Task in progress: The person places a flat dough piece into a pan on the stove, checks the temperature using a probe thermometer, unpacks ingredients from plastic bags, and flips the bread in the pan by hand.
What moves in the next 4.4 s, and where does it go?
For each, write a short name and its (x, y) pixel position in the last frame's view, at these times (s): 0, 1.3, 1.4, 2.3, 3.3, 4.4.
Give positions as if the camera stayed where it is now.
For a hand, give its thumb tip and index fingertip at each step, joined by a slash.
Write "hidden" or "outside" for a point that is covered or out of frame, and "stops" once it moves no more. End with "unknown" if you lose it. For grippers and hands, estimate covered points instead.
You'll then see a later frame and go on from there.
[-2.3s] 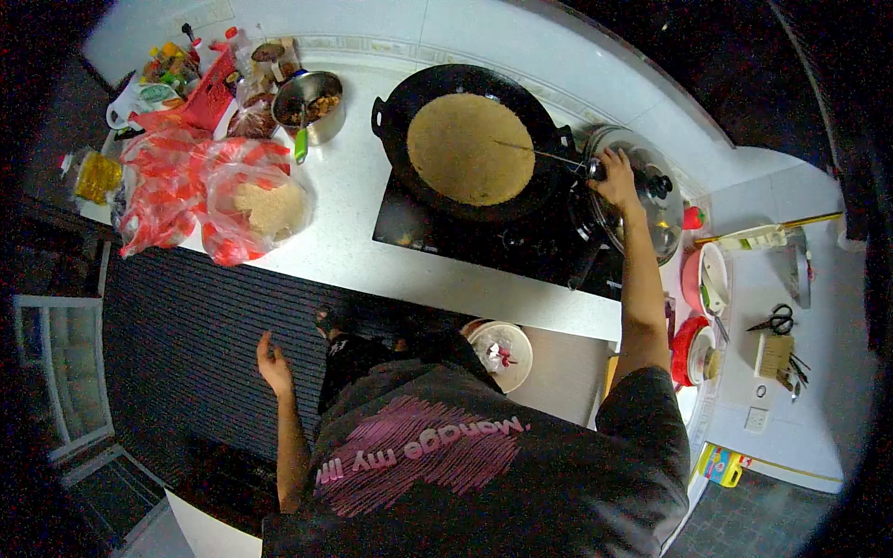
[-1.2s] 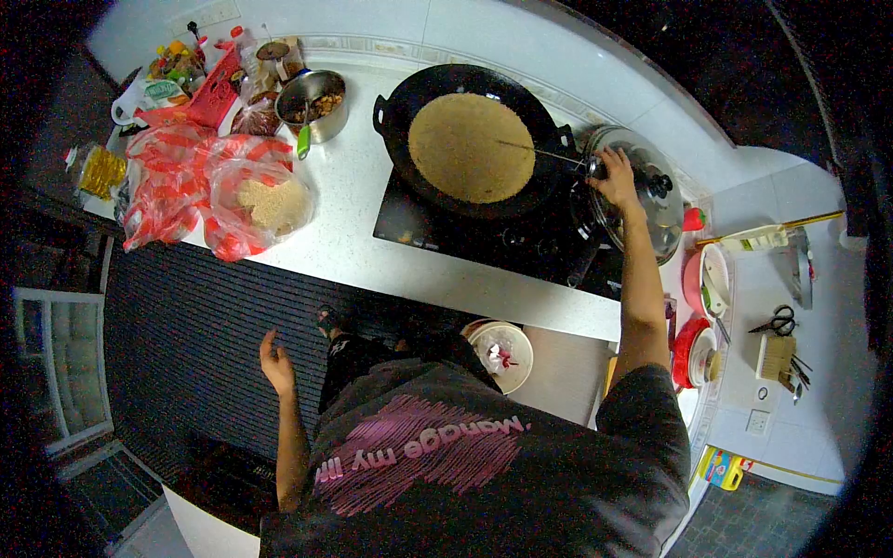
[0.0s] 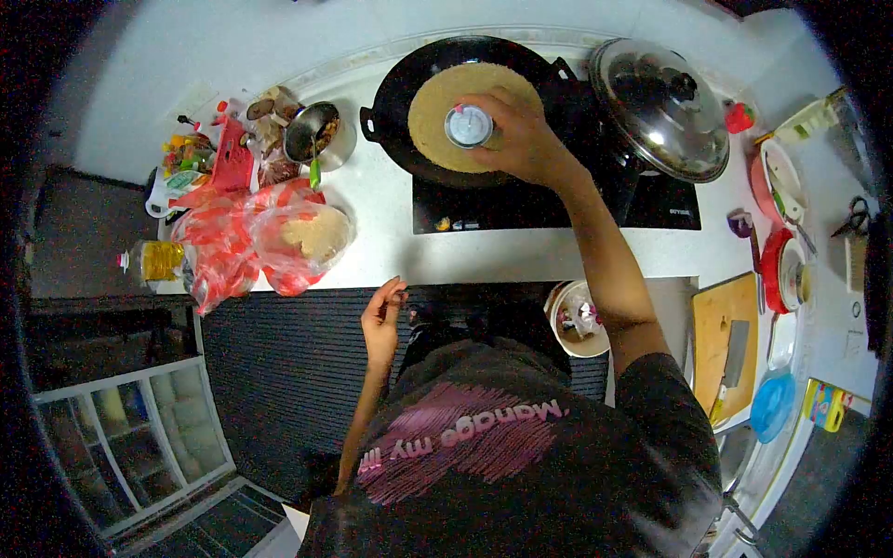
dial probe thermometer: (469, 126) (470, 81) (488, 85) (429, 169) (391, 215) (362, 159)
left hand: (397, 294)/(396, 280) (325, 308)/(328, 296) (313, 311)/(315, 301) (273, 305)/(276, 293) (264, 314)/(267, 304) (275, 326)/(278, 316)
right hand: (475, 151)/(462, 102) (466, 98)/(485, 68) (479, 100)/(504, 70) (415, 183)/(457, 163) (378, 229)/(416, 211) (364, 170)/(367, 132)

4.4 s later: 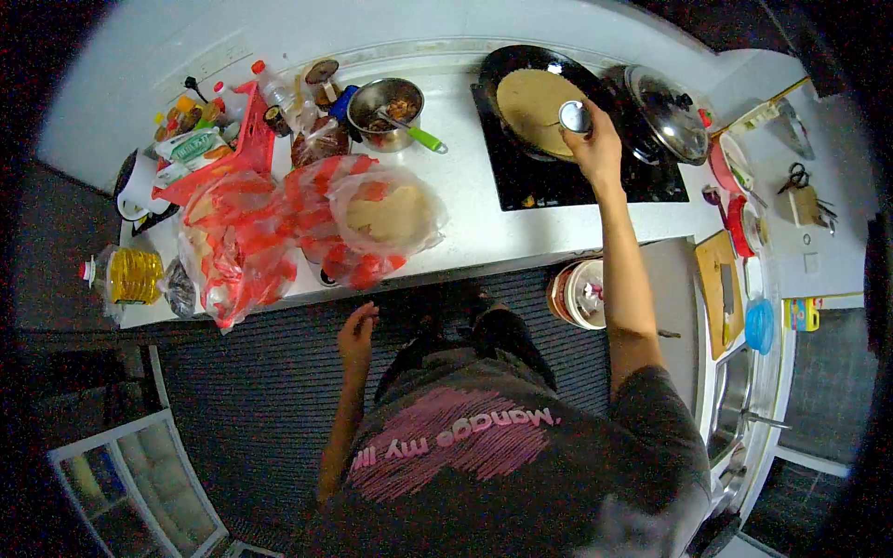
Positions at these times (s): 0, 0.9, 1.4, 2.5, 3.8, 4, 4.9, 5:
dial probe thermometer: (572, 117) (588, 37) (563, 10) (600, 91) (641, 100) (636, 98) (629, 102) (630, 103)
left hand: (369, 319)/(371, 306) (437, 272)/(436, 265) (434, 275)/(430, 267) (444, 262)/(442, 252) (455, 268)/(450, 259) (460, 270)/(456, 260) (468, 274)/(467, 265) (467, 274)/(466, 265)
right hand: (569, 127)/(588, 98) (589, 39)/(591, 26) (561, 10)/outside (602, 107)/(607, 77) (647, 109)/(647, 92) (643, 107)/(641, 90) (636, 109)/(636, 89) (636, 109)/(638, 87)

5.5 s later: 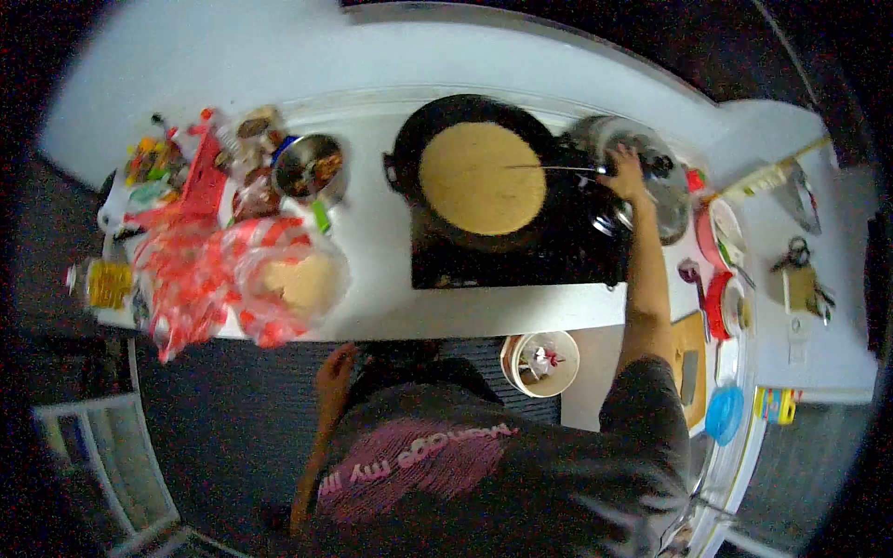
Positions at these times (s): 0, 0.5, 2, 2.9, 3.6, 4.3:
clear bag of pale sesame seeds: (296, 279) (296, 279) (272, 290) hidden hidden hidden
red-and-white striped plastic bag: (257, 286) (257, 286) (266, 249) (232, 282) stops
left hand: (350, 358)/(351, 347) (304, 344)/(307, 333) (262, 231)/(262, 220) (184, 279)/(188, 275) (228, 284)/(229, 284) (231, 247)/(233, 237)
right hand: (601, 180)/(610, 150) (620, 155)/(623, 147) (251, 305)/(251, 282) (254, 280)/(259, 274) (257, 266)/(259, 262) (270, 249)/(273, 240)

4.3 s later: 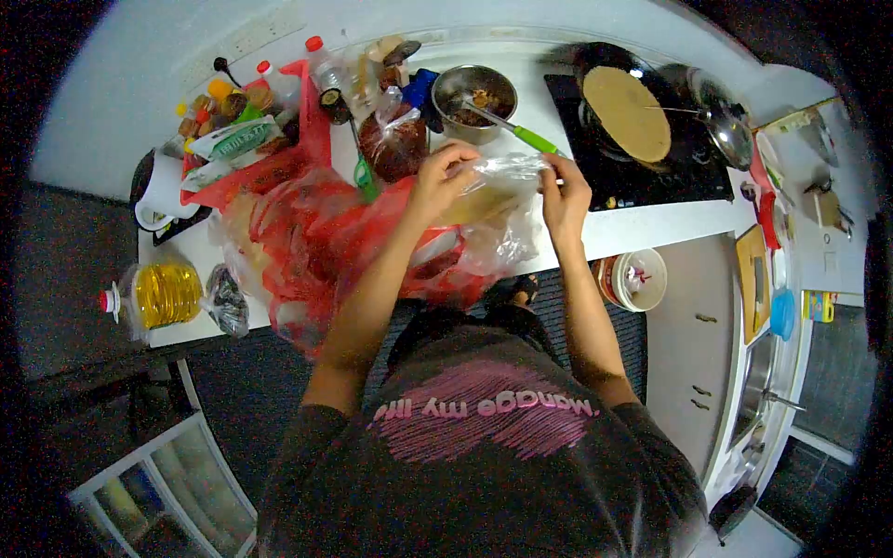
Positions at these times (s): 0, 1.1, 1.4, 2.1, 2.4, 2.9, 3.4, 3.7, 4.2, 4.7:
green-handled steel ladle: (513, 130) (513, 130) (528, 112) (478, 50) (495, 65) stops
clear bag of brown spice powder: (495, 202) (493, 192) (502, 187) (494, 181) stops
left hand: (472, 172)/(475, 159) (445, 184)/(436, 179) (455, 199)/(441, 188) (465, 188)/(445, 170) (471, 190)/(442, 159) (453, 197)/(439, 169) (265, 229)/(252, 214) (277, 192)/(269, 175) (291, 204)/(295, 197) (280, 203)/(283, 194)
right hand: (546, 169)/(545, 160) (540, 138)/(543, 146) (551, 111)/(541, 117) (477, 30)/(479, 35) (493, 115)/(483, 107) (525, 202)/(511, 177) (333, 226)/(319, 205) (336, 259)/(328, 248) (294, 254)/(298, 238) (316, 208)/(319, 194)

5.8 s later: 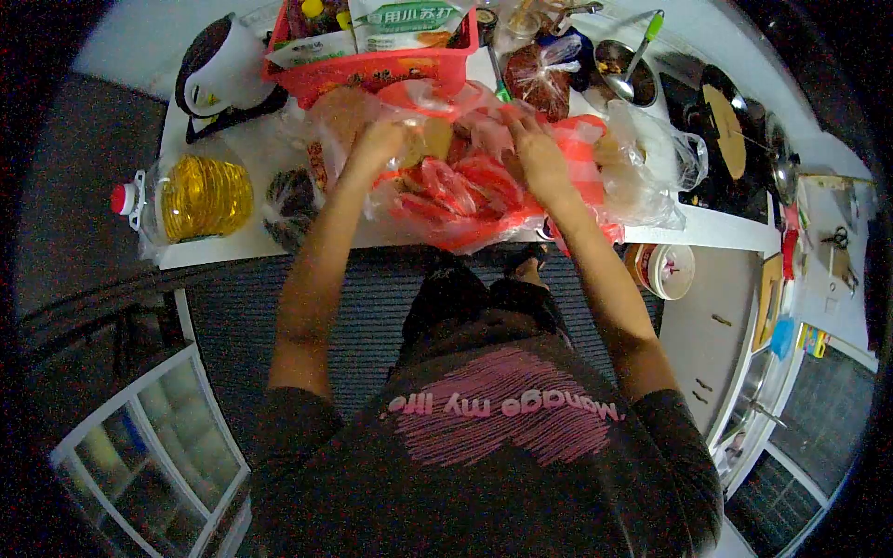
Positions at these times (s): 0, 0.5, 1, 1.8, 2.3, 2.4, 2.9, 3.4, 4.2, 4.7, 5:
red-and-white striped plastic bag: (455, 170) (463, 147) stops
clear bag of olive-brown ground spice: (440, 139) (474, 172) (481, 174) (482, 159) (470, 158) (472, 157) (492, 168) (499, 176) (508, 178) (502, 168) (504, 166)
left hand: (403, 129)/(408, 125) (456, 180)/(470, 180) (479, 216)/(482, 209) (488, 189)/(488, 182) (483, 203)/(483, 194) (494, 205)/(497, 193) (472, 231)/(481, 216) (478, 225)/(487, 208) (467, 224)/(468, 208) (455, 227)/(485, 194) (474, 232)/(485, 219)
right hand: (512, 143)/(511, 110) (504, 187)/(494, 162) (501, 194)/(497, 179) (511, 178)/(504, 155) (508, 160)/(496, 138) (509, 154)/(496, 129) (556, 166)/(566, 161) (555, 153)/(556, 137) (548, 193)/(545, 182) (526, 218)/(506, 196) (503, 165)/(507, 134)

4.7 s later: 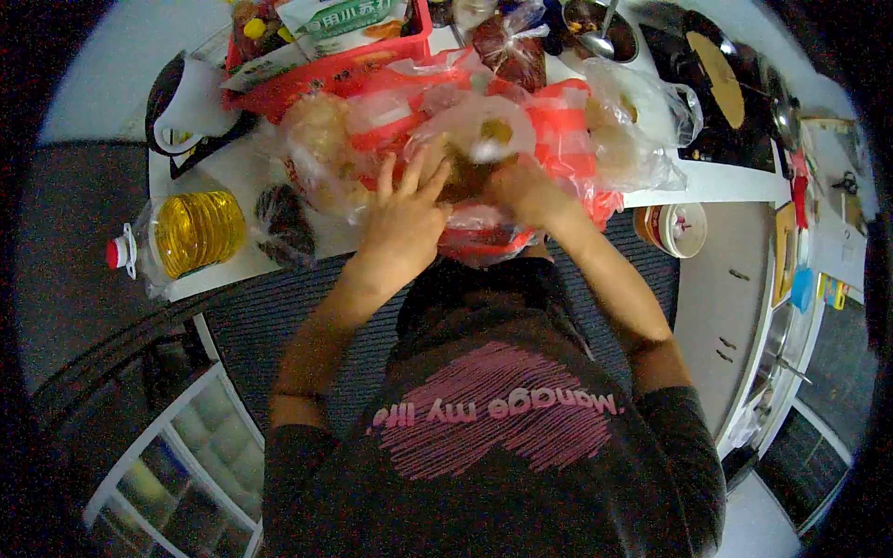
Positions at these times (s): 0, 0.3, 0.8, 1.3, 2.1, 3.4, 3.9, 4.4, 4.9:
clear bag of olive-brown ground spice: (472, 153) (473, 151) (479, 141) (481, 168) (481, 164) (507, 149) stops
left hand: (428, 225)/(455, 185) (451, 226)/(463, 209) (475, 157)/(493, 144) (508, 118)/(518, 107) (495, 107)/(488, 113) (645, 164)/(638, 122) (679, 150)/(673, 121) (670, 166)/(667, 131) (676, 146)/(683, 121)
right hand: (509, 200)/(485, 180) (472, 150)/(472, 116) (468, 143)/(469, 130) (478, 144)/(474, 129) (477, 130)/(480, 135) (799, 143)/(800, 145) (746, 148)/(747, 154) (739, 73)/(737, 74) (739, 85)/(739, 81)

